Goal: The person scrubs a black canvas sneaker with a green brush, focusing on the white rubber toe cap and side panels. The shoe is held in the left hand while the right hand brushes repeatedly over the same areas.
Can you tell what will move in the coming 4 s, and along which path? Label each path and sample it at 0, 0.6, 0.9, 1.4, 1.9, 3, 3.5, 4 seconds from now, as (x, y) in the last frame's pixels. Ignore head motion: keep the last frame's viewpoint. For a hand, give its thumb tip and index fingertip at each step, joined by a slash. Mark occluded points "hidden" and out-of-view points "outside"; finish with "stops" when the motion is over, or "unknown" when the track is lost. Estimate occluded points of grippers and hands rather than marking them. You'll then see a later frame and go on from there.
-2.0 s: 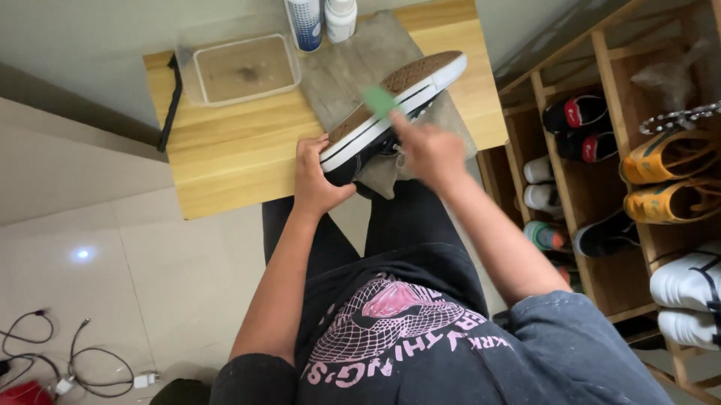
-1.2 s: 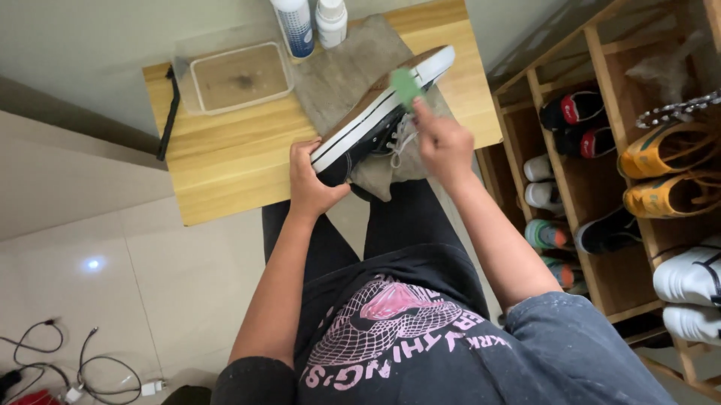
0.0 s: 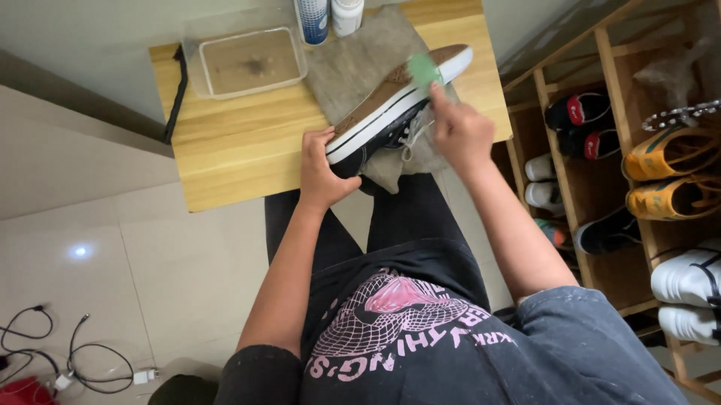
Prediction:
black canvas sneaker with brown sole: (392, 114) (390, 109) (395, 110) (387, 107) (382, 107) (381, 103) (377, 107) (378, 114)
green scrub brush: (427, 77) (518, 50) (470, 46) (462, 40) (464, 46) (468, 50) (414, 77) (400, 106)
left hand: (349, 176)/(333, 140) (361, 167)/(332, 131) (356, 170)/(333, 130) (353, 167)/(328, 129) (347, 170)/(325, 128) (342, 168)/(315, 139) (343, 171)/(317, 139) (347, 172)/(318, 138)
right hand: (439, 106)/(427, 88) (507, 78)/(520, 59) (474, 72)/(477, 48) (469, 71)/(468, 51) (468, 70)/(470, 51) (466, 81)/(475, 57) (422, 111)/(414, 106) (419, 128)/(410, 117)

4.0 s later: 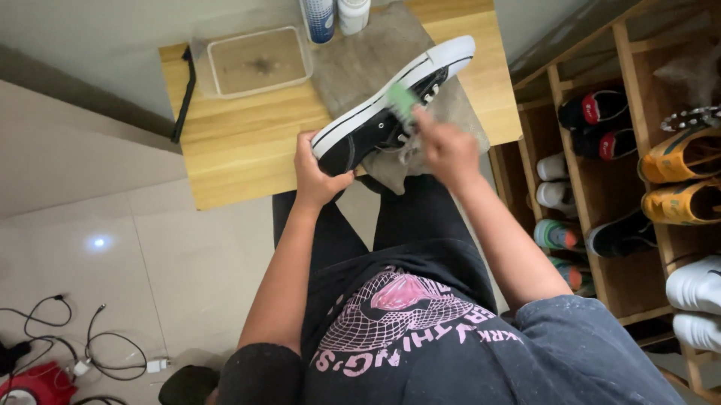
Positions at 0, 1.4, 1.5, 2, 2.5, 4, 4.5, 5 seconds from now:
black canvas sneaker with brown sole: (383, 113) (400, 122) (397, 121) (376, 127) (396, 108) (385, 125) (395, 120) (395, 116)
green scrub brush: (406, 105) (458, 105) (453, 95) (337, 62) (290, 41) (358, 64) (440, 138) (405, 140)
left hand: (351, 172)/(322, 137) (365, 181)/(340, 145) (364, 178)/(339, 140) (356, 174)/(327, 130) (354, 175)/(325, 133) (359, 171)/(329, 133) (369, 177)/(337, 136) (367, 177)/(335, 135)
right hand: (424, 127)/(415, 116) (460, 136)/(465, 114) (458, 133)/(464, 111) (363, 91)/(349, 71) (314, 53)/(317, 56) (403, 76)/(390, 82) (459, 171)/(460, 155) (419, 169)/(420, 151)

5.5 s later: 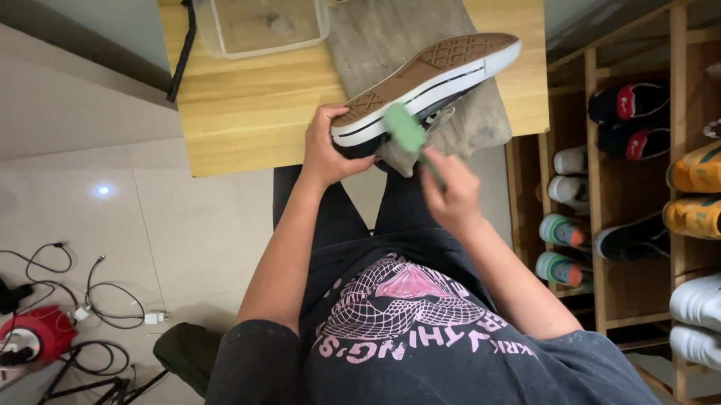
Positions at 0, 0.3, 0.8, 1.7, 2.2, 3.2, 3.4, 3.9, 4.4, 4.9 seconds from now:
green scrub brush: (409, 134) (426, 126) (485, 96) (491, 90) (449, 111) (481, 99) (451, 109) (452, 107) (482, 97) (473, 96)
right hand: (421, 168)/(419, 150) (438, 162)/(437, 146) (484, 134)/(487, 118) (487, 128)/(493, 113) (458, 150)/(460, 135) (486, 127)/(468, 134) (464, 135)/(455, 138) (463, 138)/(453, 146) (486, 126)/(476, 122) (479, 127)/(465, 134)

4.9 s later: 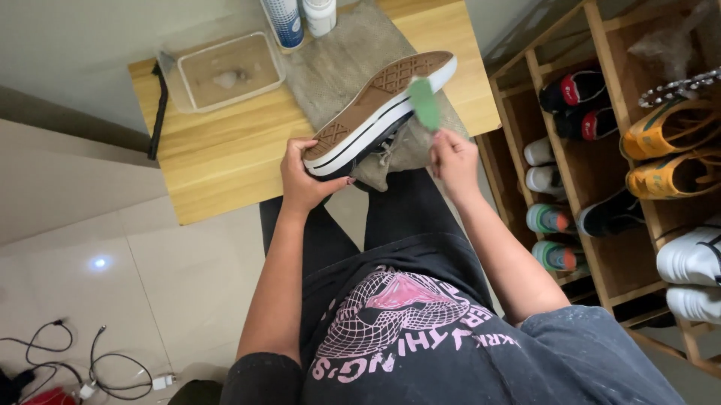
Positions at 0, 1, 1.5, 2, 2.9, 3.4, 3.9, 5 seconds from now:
green scrub brush: (426, 108) (428, 106) (432, 87) (432, 87) (434, 107) (428, 93) (401, 112) (390, 126)
right hand: (437, 133)/(426, 142) (439, 129)/(433, 125) (444, 108)/(441, 101) (442, 108)/(438, 101) (444, 130)/(443, 123) (438, 117)/(435, 110) (416, 139)/(411, 140) (411, 148)/(404, 149)

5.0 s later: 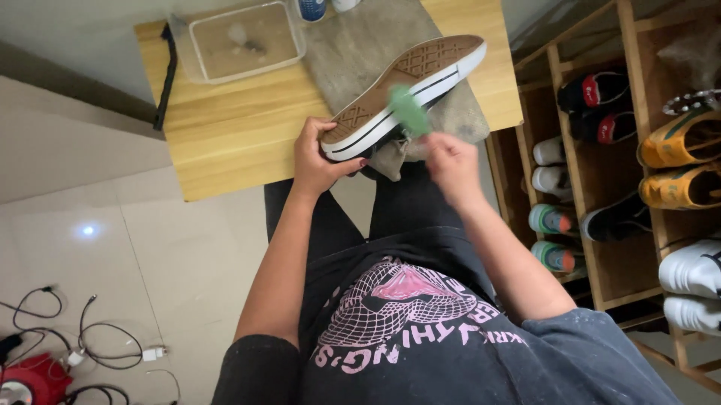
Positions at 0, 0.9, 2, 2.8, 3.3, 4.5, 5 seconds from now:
green scrub brush: (411, 115) (418, 111) (492, 74) (480, 73) (484, 67) (477, 60) (482, 65)
left hand: (366, 161)/(332, 127) (365, 159)/(333, 125) (362, 158)/(330, 127) (349, 147)/(315, 123) (353, 148)/(318, 121) stops
right hand: (431, 139)/(424, 140) (430, 135)/(420, 138) (495, 102)/(490, 96) (485, 98)/(474, 108) (492, 92)/(479, 104) (485, 85)/(472, 95) (491, 88)/(478, 97)

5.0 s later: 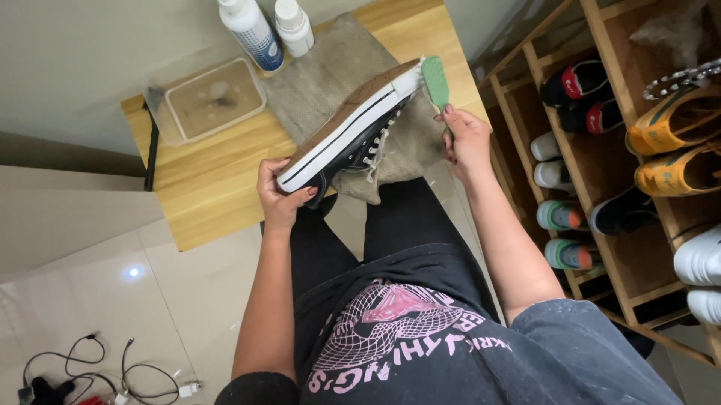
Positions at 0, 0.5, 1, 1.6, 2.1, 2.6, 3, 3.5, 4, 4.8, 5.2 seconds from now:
green scrub brush: (436, 87) (424, 92) (409, 99) (425, 91) (404, 103) (416, 97) (442, 80) (421, 89) (444, 77) (442, 68) (425, 76)
left hand: (320, 186)/(287, 164) (307, 178)/(283, 162) (300, 171)/(282, 165) (306, 173)/(283, 161) (308, 174)/(284, 160) (310, 178)/(283, 160) (318, 184)/(287, 159) (315, 182)/(285, 157) (317, 184)/(288, 160) (302, 174)/(282, 156) (306, 176)/(283, 156)
right hand: (448, 107)/(438, 116) (438, 112)/(430, 122) (422, 118)/(414, 127) (437, 118)/(426, 126) (419, 125)/(411, 133) (432, 119)/(425, 127) (454, 102)/(443, 111) (437, 109)/(427, 125) (456, 97)/(444, 113) (452, 89)/(438, 105) (441, 93)/(431, 113)

